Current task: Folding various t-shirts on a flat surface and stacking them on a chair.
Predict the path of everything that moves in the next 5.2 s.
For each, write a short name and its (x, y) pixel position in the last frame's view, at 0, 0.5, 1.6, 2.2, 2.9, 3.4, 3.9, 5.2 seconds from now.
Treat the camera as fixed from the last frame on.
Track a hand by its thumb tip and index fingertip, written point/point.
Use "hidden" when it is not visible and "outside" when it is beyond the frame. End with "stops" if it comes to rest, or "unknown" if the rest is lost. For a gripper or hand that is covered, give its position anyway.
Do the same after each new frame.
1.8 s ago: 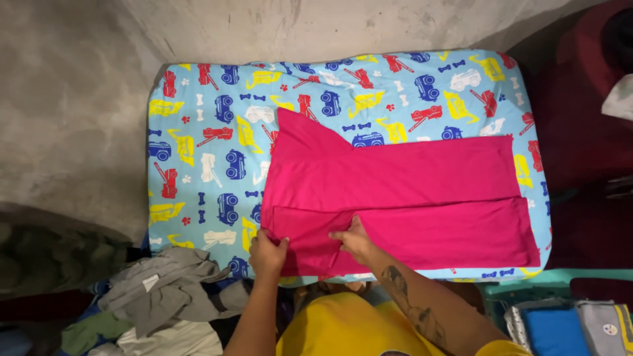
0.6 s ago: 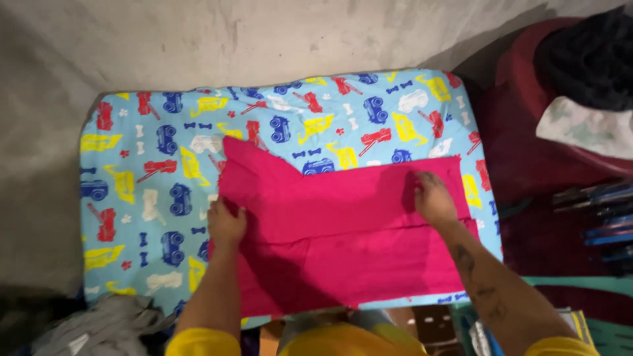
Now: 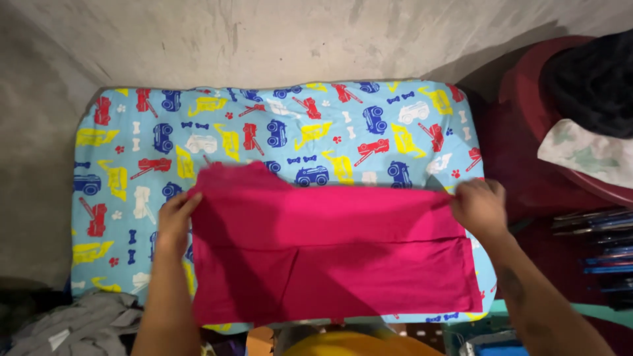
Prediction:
pink t-shirt: (331, 245) (343, 285) (327, 289) (327, 298) (315, 289) (285, 291) (280, 291) (245, 282)
left hand: (198, 197)/(197, 195) (208, 319)/(208, 312) (207, 275)/(199, 266) (221, 283)/(194, 266) (356, 319)/(354, 287) (342, 287)/(325, 268) (355, 309)/(338, 277) (274, 287)/(254, 256)
right hand: (456, 199)/(458, 195) (473, 324)/(470, 312) (258, 270)/(266, 265) (314, 289)/(327, 262) (441, 285)/(452, 281) (355, 308)/(367, 275) (359, 298)/(372, 270) (297, 280)/(325, 258)

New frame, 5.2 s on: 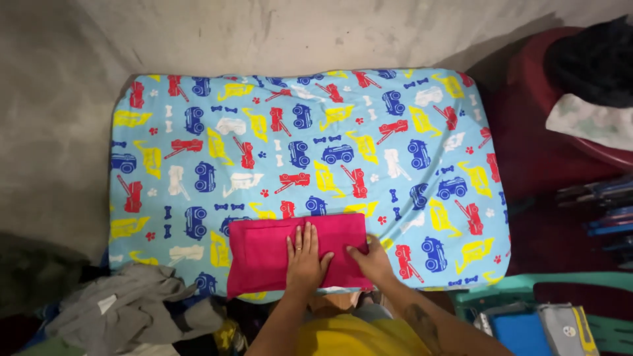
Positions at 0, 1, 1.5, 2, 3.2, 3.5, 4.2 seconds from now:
pink t-shirt: (299, 254) (294, 244) (342, 230) (352, 236) outside outside outside
left hand: (332, 253)/(311, 226) (272, 235)/(265, 226) (321, 262)/(313, 265) (328, 263)/(314, 258) (534, 328)/(523, 317) (555, 354)/(546, 347) (523, 343)/(517, 326)
right hand: (352, 246)/(372, 227) (318, 256)/(324, 245) (375, 246)/(381, 251) (382, 246)/(390, 242) outside outside outside

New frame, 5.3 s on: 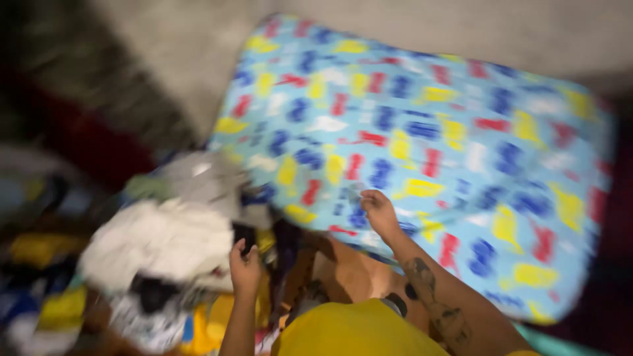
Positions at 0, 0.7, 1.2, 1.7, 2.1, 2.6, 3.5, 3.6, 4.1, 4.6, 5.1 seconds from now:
gray t-shirt with green print: (203, 180) (228, 186) (272, 219) (311, 215) (385, 191) (419, 216) (418, 209) (418, 209) (433, 162) (436, 167) (429, 198)
left hand: (255, 247)/(244, 240) (221, 298)/(212, 293) (276, 220)/(253, 201) (264, 192)/(262, 189) (276, 142)/(276, 138) (342, 186)/(326, 164) (314, 147)/(309, 144) (324, 151)/(314, 145) (346, 113)/(334, 96) (340, 213)/(349, 201) (323, 241)/(325, 239)
right hand: (364, 202)/(361, 196) (260, 211)/(259, 207) (297, 228)/(304, 229) (350, 210)/(345, 204) (479, 207)/(474, 199) (434, 253)/(439, 234) (551, 224)/(558, 221) (555, 226)/(564, 220) (555, 169)/(568, 157) (522, 222)/(524, 219) (498, 315)/(496, 318)

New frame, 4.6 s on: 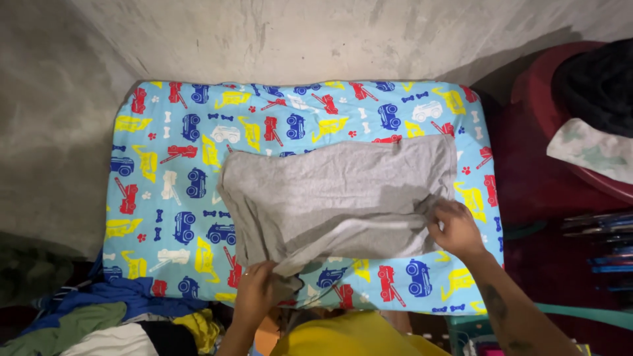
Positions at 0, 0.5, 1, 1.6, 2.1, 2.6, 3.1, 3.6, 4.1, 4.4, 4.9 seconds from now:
gray t-shirt with green print: (338, 203) (355, 223) (351, 222) (342, 203) (349, 210) (353, 226) (350, 240) (347, 242) (347, 217) (353, 226) (358, 239)
left hand: (269, 280)/(273, 265) (268, 312)/(271, 307) (242, 192)/(234, 198) (211, 128)/(211, 131) (247, 282)/(228, 281) (221, 314)/(215, 319) outside/(225, 347) (204, 330)/(209, 324) (232, 254)/(217, 257) (225, 271)/(220, 281) (219, 283)/(211, 296)
right hand: (432, 222)/(434, 219) (461, 306)/(463, 308) (445, 170)/(453, 167) (468, 122)/(466, 121) (463, 275)/(478, 269) (487, 307)/(494, 306) (497, 333)/(495, 320) (511, 280)/(507, 281) (460, 238)/(484, 240) (480, 256)/(495, 266) (494, 270)/(507, 280)

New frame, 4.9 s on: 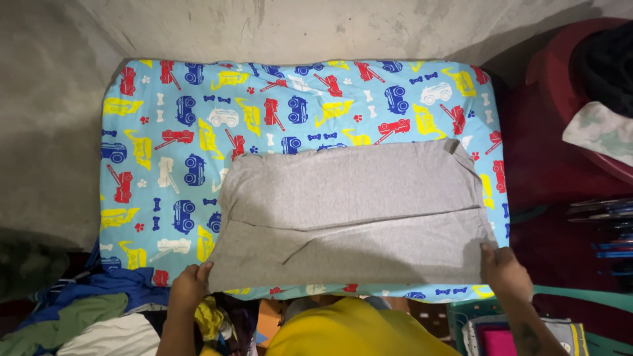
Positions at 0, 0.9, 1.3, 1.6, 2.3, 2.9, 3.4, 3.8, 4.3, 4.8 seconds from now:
gray t-shirt with green print: (351, 218) (345, 210) (340, 229) (343, 245) (341, 252) (306, 255) (307, 260) (294, 256) (288, 257) (278, 253)
left hand: (209, 263)/(202, 276) (232, 156)/(228, 161) (192, 235)/(196, 229) (223, 282)/(223, 277) (362, 268)/(363, 249) (371, 253)/(357, 235) (380, 269)/(363, 235) (342, 258)/(332, 239) (318, 259)/(305, 233) (298, 256)/(292, 238)
right hand: (485, 247)/(497, 257) (430, 148)/(426, 135) (470, 202)/(473, 190) (466, 263)/(463, 251) (458, 237)/(484, 232) (389, 254)/(400, 226) (394, 251)/(417, 228) (354, 259)/(358, 252) (334, 279)/(332, 234) (312, 249)/(313, 238)

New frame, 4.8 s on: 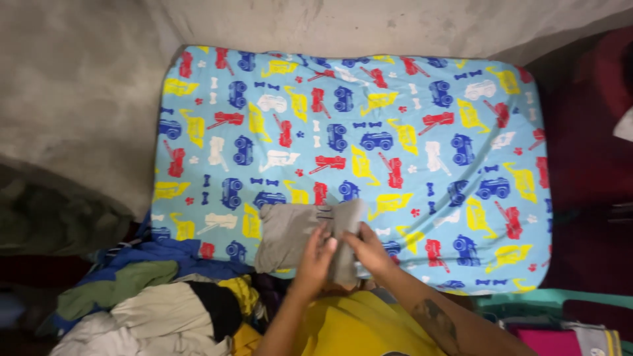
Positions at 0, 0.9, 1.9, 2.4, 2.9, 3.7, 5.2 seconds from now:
gray t-shirt with green print: (312, 237) (334, 215) (347, 220) (365, 226) (513, 333) outside hidden
left hand: (333, 243)/(326, 225) (305, 223)/(298, 222) (320, 218)/(310, 213) (340, 210)/(339, 218) (492, 299)/(479, 292) outside/(596, 347) outside/(205, 355)
right hand: (346, 237)/(347, 227) (367, 200)/(369, 194) (372, 219)/(387, 219) (396, 218)/(398, 224) outside outside (276, 286)/(272, 279)

